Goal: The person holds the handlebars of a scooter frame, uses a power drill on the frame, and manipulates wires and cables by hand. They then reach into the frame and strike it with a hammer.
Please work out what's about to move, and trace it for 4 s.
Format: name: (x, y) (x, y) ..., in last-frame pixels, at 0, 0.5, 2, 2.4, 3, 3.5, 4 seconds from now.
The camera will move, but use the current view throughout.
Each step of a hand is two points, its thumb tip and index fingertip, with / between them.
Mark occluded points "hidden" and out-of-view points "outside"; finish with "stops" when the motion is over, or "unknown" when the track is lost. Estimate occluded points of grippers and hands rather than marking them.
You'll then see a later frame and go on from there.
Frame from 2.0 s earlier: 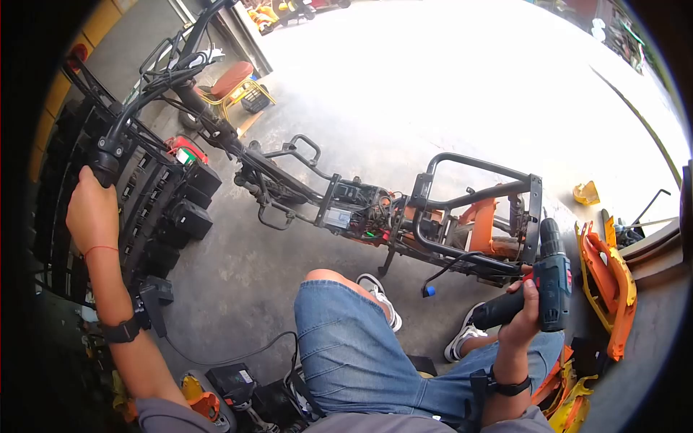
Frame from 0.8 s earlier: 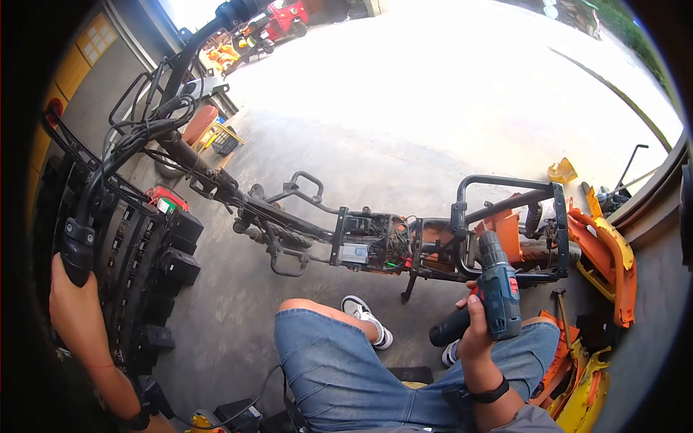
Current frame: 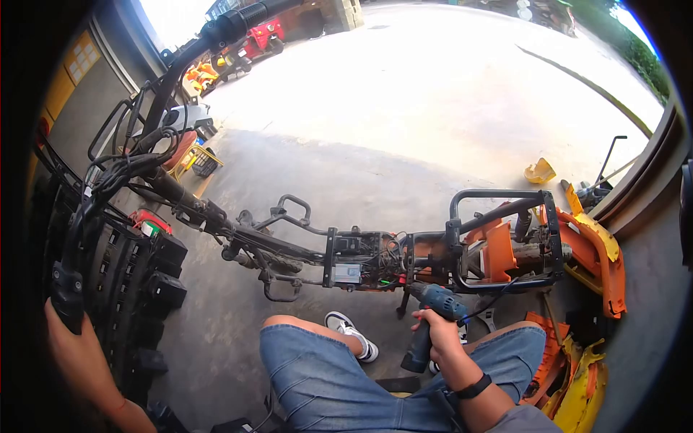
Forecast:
teal cordless drill: (439, 303) (441, 312) (428, 310) (426, 310) (413, 317) (411, 322) (411, 326)
black scooter handlebar: (141, 162) (143, 162) (131, 158) (119, 166) (97, 177) (86, 188) (109, 173)
left hand: (68, 313)/(47, 297) (68, 307)/(47, 286) (70, 297)/(66, 298) (71, 296)/(68, 301) (72, 291)/(71, 289) (67, 297)/(51, 289) (68, 314)/(56, 305)
right hand: (421, 313)/(422, 310) (425, 314)/(423, 314) (418, 310)/(415, 312) (419, 306)/(415, 309) (406, 312)/(403, 315) (405, 315)/(404, 318) (406, 321)/(404, 323)

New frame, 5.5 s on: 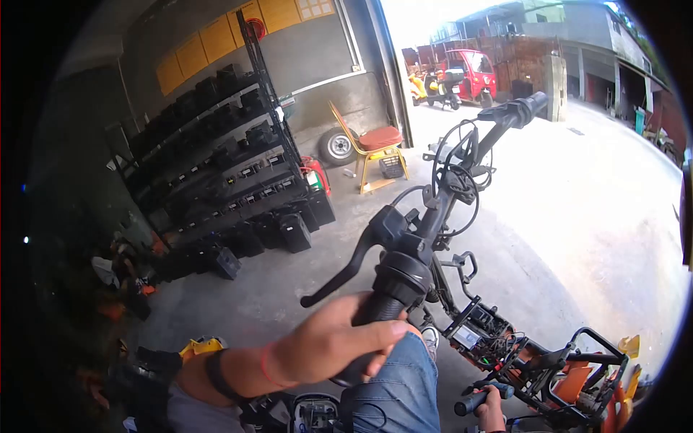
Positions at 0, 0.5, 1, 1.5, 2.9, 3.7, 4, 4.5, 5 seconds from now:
teal cordless drill: (487, 393) (474, 431) (478, 432) outside outside outside outside stops
black scooter handlebar: (455, 182) (440, 194) (445, 187) (484, 159) (556, 339) (551, 324) (551, 320) (543, 300) (539, 293)
left hand: (404, 328)/(405, 318) (525, 344)/(538, 336) (523, 328)/(529, 339) (494, 347)/(543, 330) (519, 376)/(512, 371) (506, 359)/(518, 366) (514, 364)/(502, 376) (502, 349)/(521, 362) (505, 348)/(524, 360)
right hand: (486, 385)/(484, 387) (490, 412)/(486, 411) outside unknown

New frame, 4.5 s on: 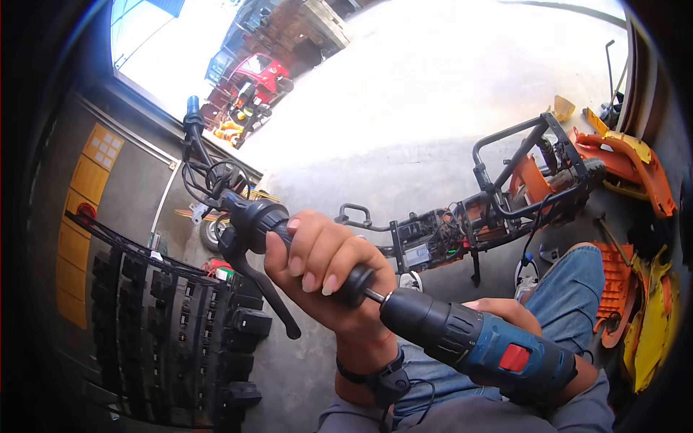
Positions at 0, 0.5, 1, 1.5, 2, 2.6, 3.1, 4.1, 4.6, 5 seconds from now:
teal cordless drill: (487, 346) (479, 355) (491, 338) (481, 348) (538, 288) (506, 256) (497, 259) (492, 271) (497, 268) (523, 271)
black scooter handlebar: (217, 182) (213, 182) (209, 186) (209, 190) (218, 187) (230, 182) (215, 188) (220, 165) (226, 166) (226, 170)
left hand: (268, 238)/(287, 229) (269, 235)/(287, 225) (272, 238)/(285, 229) (272, 237)/(291, 226) (273, 244)/(295, 229) (273, 253)/(316, 222) (252, 262)/(304, 255) (126, 221)/(128, 223) (136, 220)/(139, 227) (138, 224)/(142, 233)
right hand: (463, 362)/(472, 304) (477, 326)/(463, 307) (457, 352)/(454, 308) (474, 322)/(468, 300) (509, 316)/(507, 272) (494, 270)/(493, 260) (486, 274)/(486, 266) (487, 292)/(486, 274) (491, 288)/(490, 273) (518, 288)/(517, 273)

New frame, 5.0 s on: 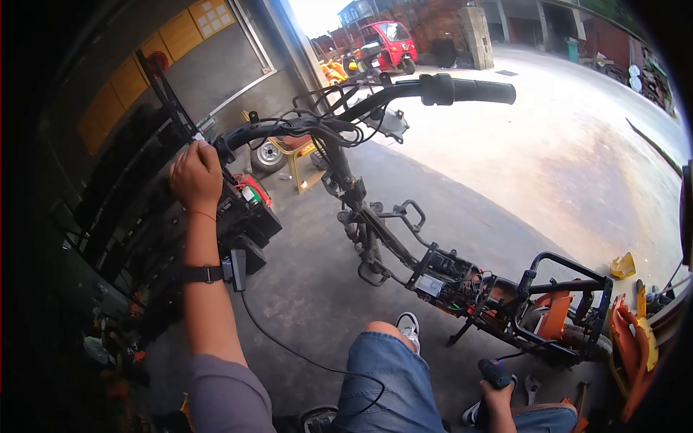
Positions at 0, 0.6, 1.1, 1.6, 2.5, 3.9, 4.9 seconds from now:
teal cordless drill: (495, 375) (494, 374) (493, 374) (492, 375) (493, 372) (484, 366) (475, 370)
left hand: (203, 143)/(203, 149) (201, 148)/(201, 150) (200, 149)/(201, 150) (202, 150)/(201, 149) (200, 156)/(195, 153) (351, 221)/(344, 229) (334, 182)/(340, 188)
right hand: (482, 384)/(490, 372) (481, 382)/(489, 373) (480, 383)/(488, 375) (482, 384)/(489, 375) (484, 380)/(484, 380) (475, 374)/(476, 375) (466, 378)/(471, 376)

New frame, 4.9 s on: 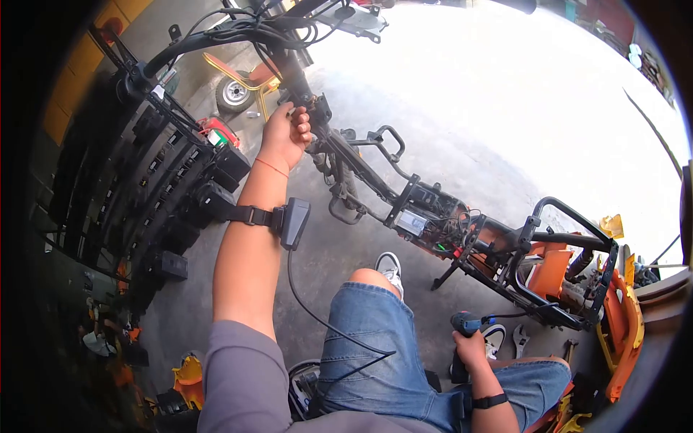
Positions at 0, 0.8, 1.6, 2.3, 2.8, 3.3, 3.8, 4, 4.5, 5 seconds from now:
thin black cable: hidden (295, 128) (298, 131) (281, 110) (285, 104) (305, 109) (306, 109) (309, 111) (304, 116) (301, 117)
left hand: (292, 102)/(300, 109) (320, 149)/(319, 159) (311, 150)/(312, 162) (280, 100)/(280, 99) (289, 109)/(281, 106) (309, 116)/(306, 108) (312, 110)/(304, 109) (315, 114)/(310, 111) (306, 119)/(306, 112) (306, 118)/(304, 115)
right hand: (456, 334)/(461, 331) (460, 328)/(468, 320) (465, 336)/(475, 330) stops

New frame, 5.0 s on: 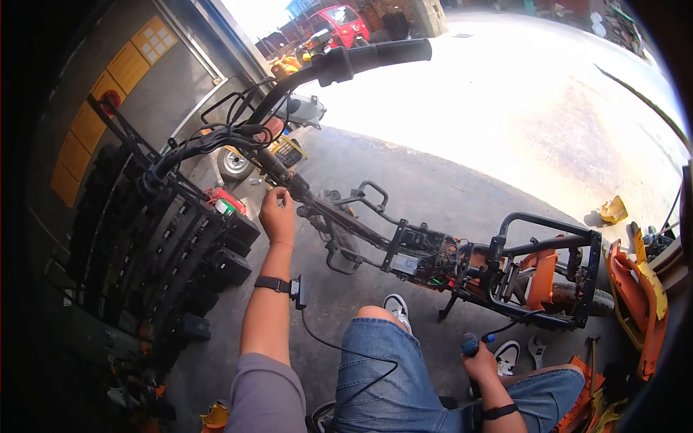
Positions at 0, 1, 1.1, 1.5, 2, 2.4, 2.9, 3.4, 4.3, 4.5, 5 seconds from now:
teal cordless drill: (470, 345) (469, 345) (469, 344) (467, 346) (472, 350) (483, 346) (518, 367) (517, 382) (471, 357) (461, 363) (448, 373)
thin black cable: (281, 193) (281, 202) (280, 206) (286, 206) (294, 211) (294, 211) (294, 211) hidden hidden hidden hidden
left hand: (286, 193)/(284, 190) (284, 203)/(272, 201) (281, 210)/(264, 207) (290, 211)/(290, 215) (387, 256)/(393, 256) (441, 271)/(446, 272) (451, 276)/(455, 276) (461, 271)/(463, 269) (475, 303)/(475, 299) (479, 313)/(480, 305) (484, 314)/(483, 307)
right hand: (464, 356)/(476, 346) (464, 357)/(476, 346) (464, 356)/(477, 345) (462, 356)/(475, 348) (460, 355)/(468, 352) (466, 354)/(470, 352) (500, 374)/(504, 367) (495, 391)/(504, 378) (484, 365)/(488, 345) (476, 363)/(478, 348) (466, 373)/(468, 366)

